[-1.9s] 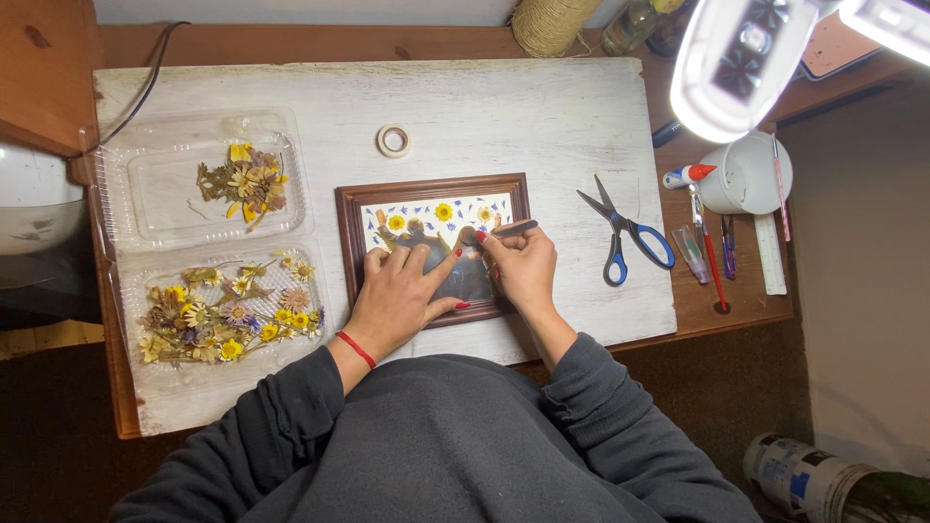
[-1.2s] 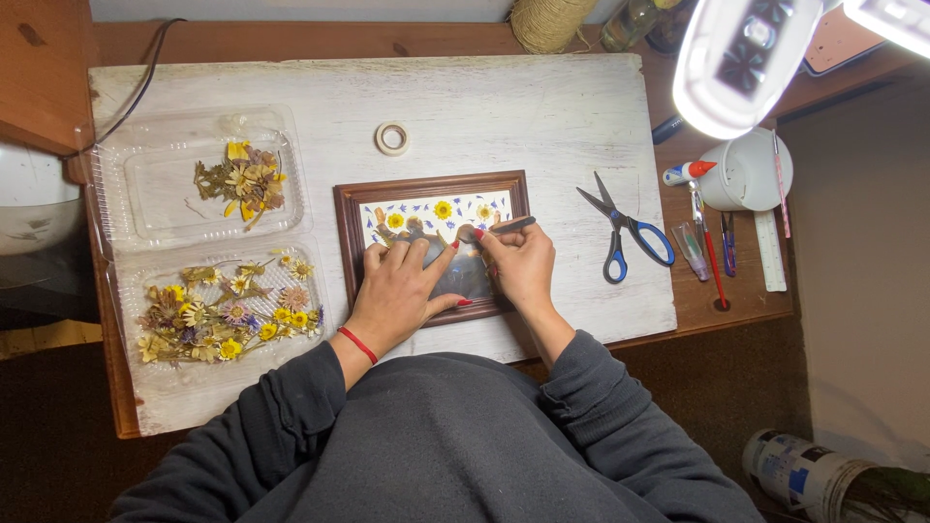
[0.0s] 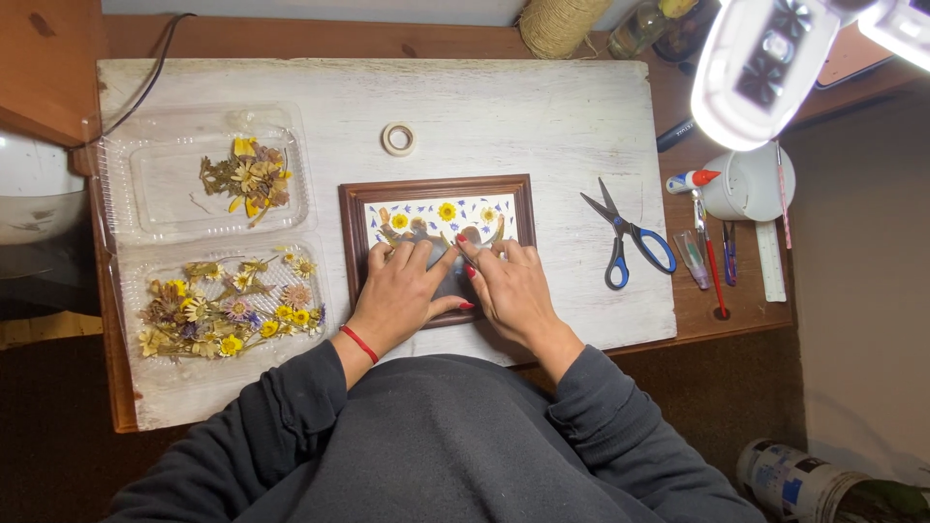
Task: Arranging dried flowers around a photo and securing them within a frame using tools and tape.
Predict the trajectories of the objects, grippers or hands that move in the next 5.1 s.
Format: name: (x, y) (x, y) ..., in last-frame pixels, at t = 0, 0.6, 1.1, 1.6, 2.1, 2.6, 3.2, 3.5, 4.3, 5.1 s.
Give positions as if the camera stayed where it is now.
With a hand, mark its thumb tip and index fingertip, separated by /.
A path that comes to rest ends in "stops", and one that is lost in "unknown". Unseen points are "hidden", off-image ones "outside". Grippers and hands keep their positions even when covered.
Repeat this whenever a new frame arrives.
metal tweezers: hidden hidden hidden hidden hidden hidden hidden (588, 232) (600, 228) (560, 201)
left hand: (463, 306)/(453, 251) (460, 306)/(453, 252) (460, 307)/(451, 253) (443, 307)/(420, 245) (425, 308)/(394, 250) (411, 315)/(382, 256) (394, 248)/(394, 221) (380, 155)/(392, 138) (404, 141)/(405, 131) (381, 148)/(377, 137)
right hand: (472, 271)/(464, 244) (467, 270)/(463, 245) (466, 266)/(465, 234) (486, 269)/(476, 251) (462, 285)/(463, 256) (463, 288)/(459, 252) (505, 270)/(492, 254) (573, 243)/(558, 251) (578, 243)/(577, 252) (543, 215)/(538, 212)

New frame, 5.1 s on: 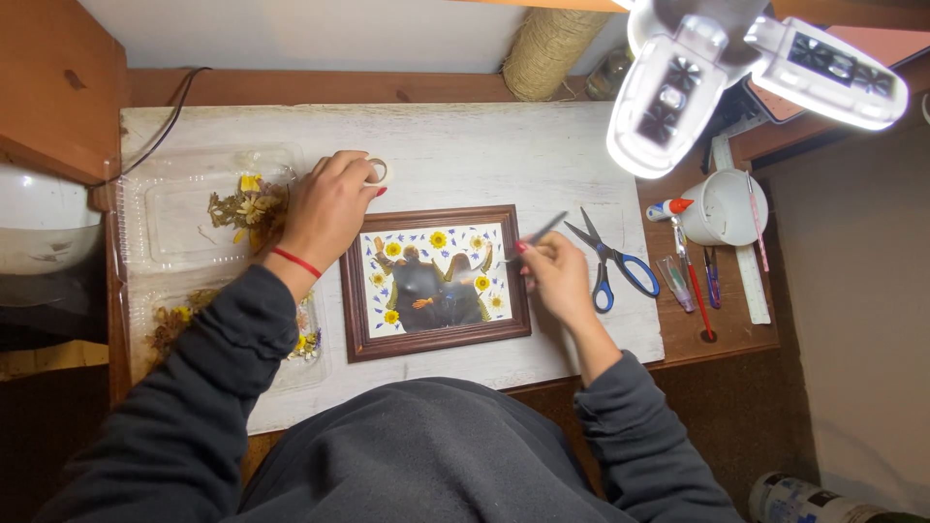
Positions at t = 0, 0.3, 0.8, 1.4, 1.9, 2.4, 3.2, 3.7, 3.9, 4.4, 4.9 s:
roll of white tape: (375, 173) (346, 207) (338, 225) (347, 229) (349, 229) (365, 316) (397, 443) (402, 428) (405, 429) (415, 420) (425, 398)
metal tweezers: (539, 234) (482, 223) (474, 227) (475, 229) (481, 233) (576, 256) (553, 286) stops
left hand: (375, 189)/(371, 179) (346, 228)/(339, 216) (337, 246)/(329, 234) (347, 249)/(339, 237) (350, 251)/(341, 240) (352, 328)/(374, 315) (407, 466)/(416, 417) (408, 446)/(423, 413) (413, 445)/(428, 410) (423, 442)/(437, 395) (427, 423)/(434, 379)
right hand: (528, 248)/(524, 245) (469, 237)/(476, 241) (461, 244)/(466, 247) (461, 244)/(468, 249) (464, 244)/(473, 254) (566, 268)/(568, 274) (548, 305)/(550, 300) (427, 422)/(423, 394) (431, 418)/(427, 398) (437, 406)/(436, 402) (454, 392)/(444, 381)

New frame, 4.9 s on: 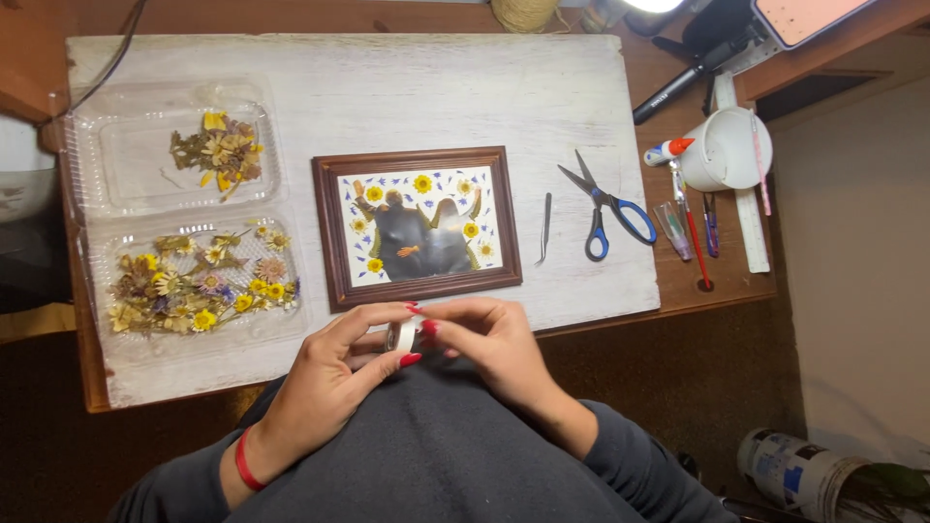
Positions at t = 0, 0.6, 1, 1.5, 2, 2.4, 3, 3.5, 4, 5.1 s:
roll of white tape: (404, 334) (395, 325) (383, 313) (368, 303) (377, 301) (384, 316) (388, 326) (391, 334) stops
blue-handled scissors: (604, 206) (604, 206) (602, 200) (599, 200) (566, 275) (507, 318) (491, 322) (486, 323) (481, 325) (469, 324)
left hand: (406, 358)/(413, 313) (395, 345)/(406, 309) (385, 330)/(392, 296) (374, 317)/(380, 284) (391, 323)/(392, 289) (394, 335)/(399, 298) (399, 342)/(406, 308) stops
right hand: (436, 328)/(425, 319) (578, 254)/(606, 227) (612, 240)/(628, 205) (594, 240)/(636, 198) (573, 294)/(569, 243) (552, 345)/(529, 302) (539, 346)/(511, 303) (540, 349)/(512, 304) (537, 352)/(507, 308) (534, 347)/(504, 307)

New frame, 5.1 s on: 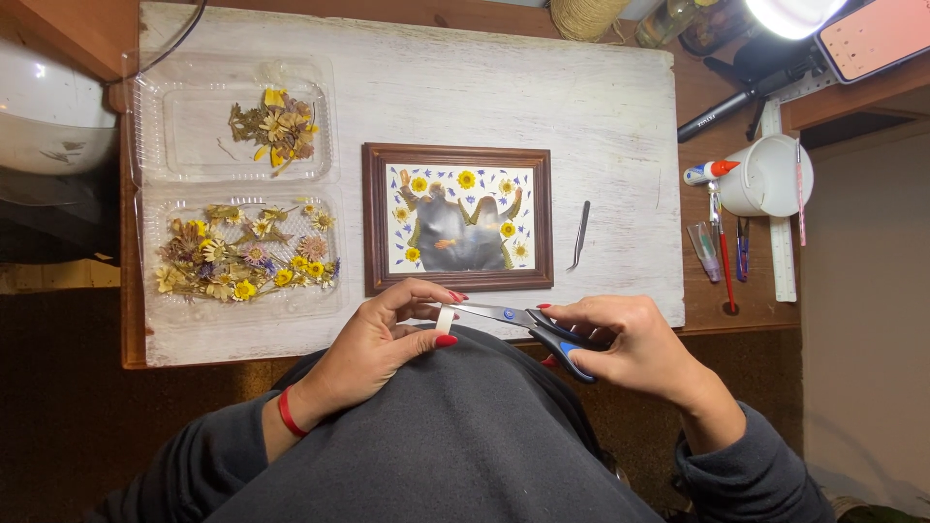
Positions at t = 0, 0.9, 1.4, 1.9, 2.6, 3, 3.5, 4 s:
roll of white tape: (445, 321) (439, 118) (434, 112) (427, 115) (418, 119) stops
blue-handled scissors: (529, 320) (644, 230) (633, 228) (640, 237) stops
left hand: (444, 336)/(456, 303) (444, 129)/(448, 90) (432, 125)/(444, 91) (460, 121)/(461, 92) (478, 311)/(488, 231) (463, 312)/(484, 229) (448, 303)/(488, 230) (428, 274)/(494, 225)
right hand: (573, 351)/(546, 308) (623, 261)/(659, 233) (614, 263)/(651, 235) (631, 247)/(656, 221) (504, 245)/(483, 231) (501, 245)/(483, 233) (502, 245)/(482, 235) (514, 243)/(489, 235)

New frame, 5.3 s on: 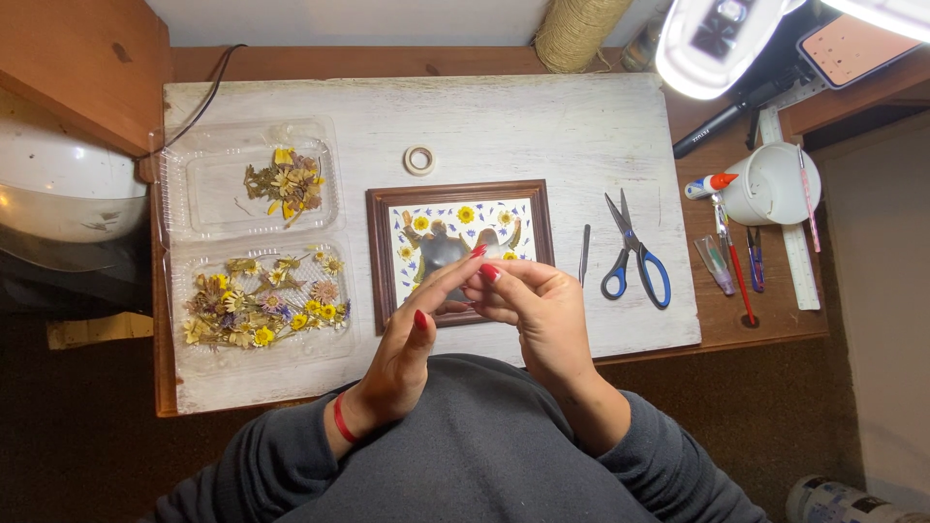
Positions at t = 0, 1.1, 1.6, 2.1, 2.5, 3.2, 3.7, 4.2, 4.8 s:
metal tweezers: (584, 254) (584, 254) (586, 241) (589, 213) (555, 194) (547, 196) (545, 183) (561, 183) (605, 166)
small dried green leaf: (514, 234) (514, 234) (514, 234) (514, 234) (514, 234) (514, 234) (512, 228) (520, 227) (561, 202)
left hand: (420, 314)/(475, 257) (415, 276)/(453, 241) (505, 317)/(504, 246) (514, 307)/(516, 237) (512, 310)/(518, 240) (513, 312)/(517, 244) (512, 312)/(515, 246) (510, 306)/(513, 240) (445, 241)/(477, 223)
right hand: (497, 270)/(479, 262) (599, 240)/(601, 232) (584, 255)/(592, 262) (587, 231)/(596, 224) (550, 210)/(551, 203) (541, 211)/(546, 205) (542, 197)/(546, 187) (556, 200)/(557, 190) (597, 179)/(601, 172)

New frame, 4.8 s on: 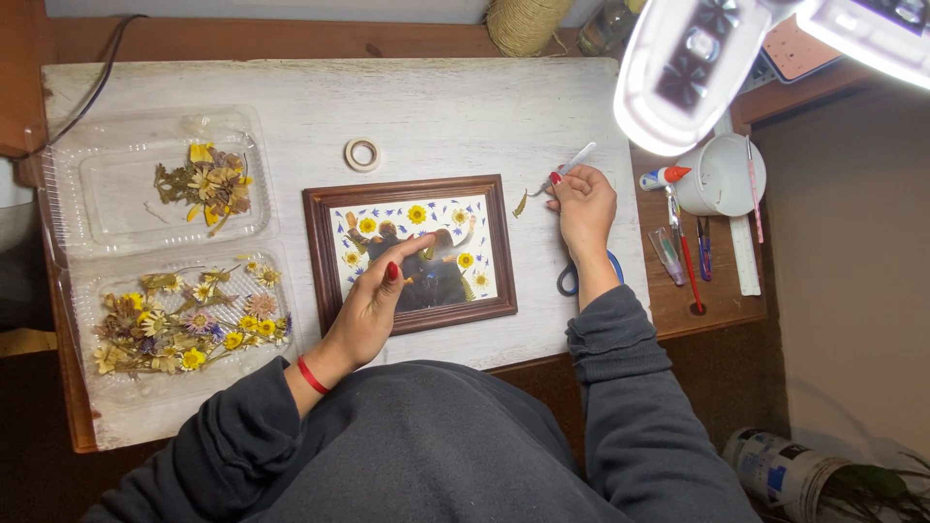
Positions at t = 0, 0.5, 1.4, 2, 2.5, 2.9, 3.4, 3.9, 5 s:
metal tweezers: (565, 169) (523, 211) (506, 231) (504, 231) (506, 232) (511, 231) (518, 238) (511, 241) (522, 229)
left hand: (395, 271)/(431, 239) (341, 235)/(445, 237) (340, 242)/(446, 234) (343, 245)/(446, 234) (346, 243)/(445, 233) (343, 244)/(443, 235) (333, 245)/(448, 246) (339, 247)/(449, 248) (362, 258)/(452, 248)
right hand: (557, 179)/(561, 171) (521, 216)/(524, 206) (492, 236)/(493, 225) (495, 236)/(493, 227) (493, 237)/(493, 226) (495, 235)/(497, 226) (501, 244)/(499, 233) stops

